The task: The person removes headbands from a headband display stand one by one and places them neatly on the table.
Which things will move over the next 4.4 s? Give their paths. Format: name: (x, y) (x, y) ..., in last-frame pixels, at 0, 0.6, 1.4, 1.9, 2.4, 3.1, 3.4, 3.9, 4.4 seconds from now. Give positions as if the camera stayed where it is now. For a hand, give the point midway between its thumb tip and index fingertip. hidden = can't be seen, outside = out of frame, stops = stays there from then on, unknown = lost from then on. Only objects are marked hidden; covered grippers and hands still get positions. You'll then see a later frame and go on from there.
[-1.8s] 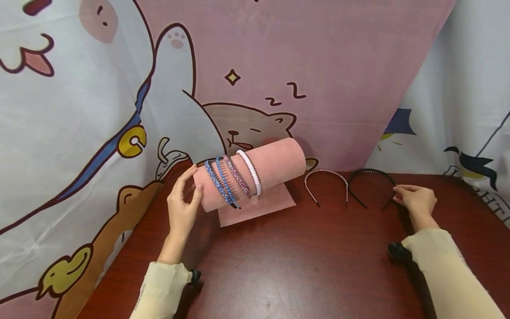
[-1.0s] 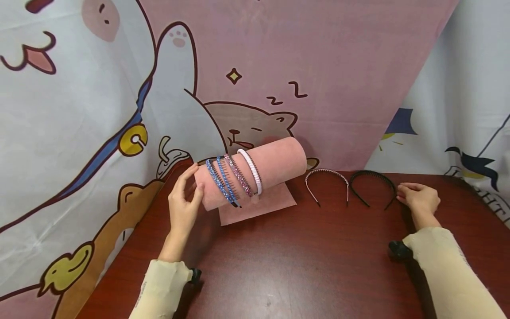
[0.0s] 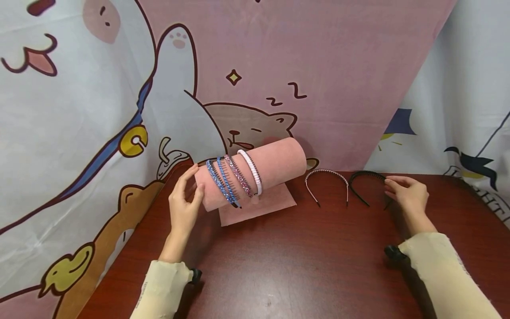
white headband: (252, 168) (252, 168) (252, 168) (252, 168) (250, 169) (271, 150) (282, 145) (288, 138) (308, 135)
right hand: (393, 179) (373, 171) (293, 182) (266, 192) (270, 191) (295, 177) (307, 170) (315, 161) (329, 158)

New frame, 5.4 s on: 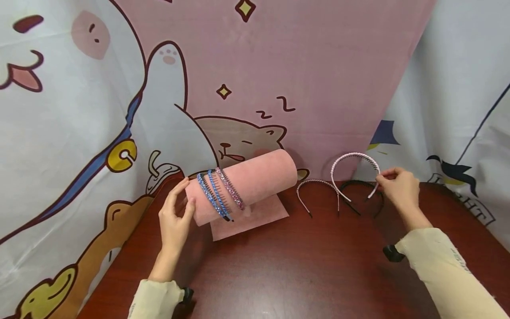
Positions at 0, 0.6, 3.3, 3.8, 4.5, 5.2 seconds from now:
white headband: (355, 154) (385, 164) (408, 184) stops
right hand: (386, 175) (420, 185) (443, 202) (424, 191) (349, 183) (280, 202)

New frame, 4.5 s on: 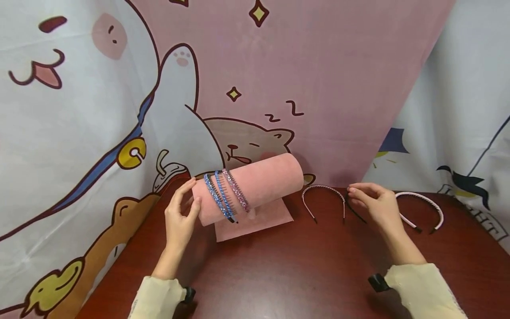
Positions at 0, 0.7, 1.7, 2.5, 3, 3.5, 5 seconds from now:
pink glitter headband: (237, 189) (237, 189) (237, 189) (250, 178) (283, 159) (310, 150) hidden
right hand: (356, 189) (286, 206) (256, 212) (270, 201) (303, 186) (328, 177) unknown

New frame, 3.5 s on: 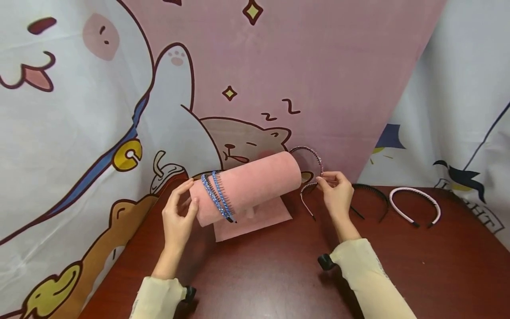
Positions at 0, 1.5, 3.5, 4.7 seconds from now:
pink glitter headband: (307, 148) hidden (448, 239) (448, 239)

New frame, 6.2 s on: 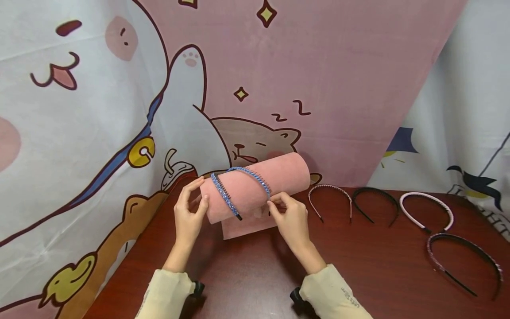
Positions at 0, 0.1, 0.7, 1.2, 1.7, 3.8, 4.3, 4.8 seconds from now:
thin blue toothed headband: (254, 175) (261, 172) (302, 154) (334, 145) (375, 168) (392, 229) (388, 229) (396, 232)
right hand: (275, 202) (282, 199) (325, 182) (360, 179) (403, 204) (433, 265) (432, 264) (434, 240)

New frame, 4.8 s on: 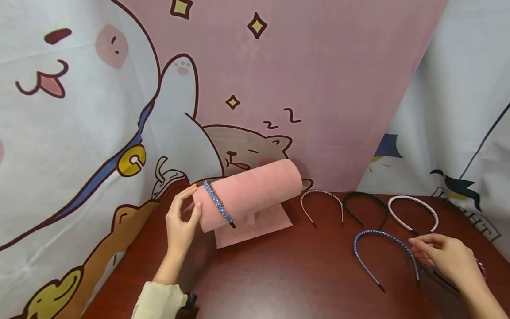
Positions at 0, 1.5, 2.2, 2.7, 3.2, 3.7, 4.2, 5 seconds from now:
blue glitter headband: (218, 203) (220, 195) (261, 165) (301, 153) (319, 154) (335, 167) (335, 177) (327, 189)
right hand: (421, 241) (232, 213) (277, 191) (317, 183) (339, 182) (357, 197) (360, 207) (357, 218)

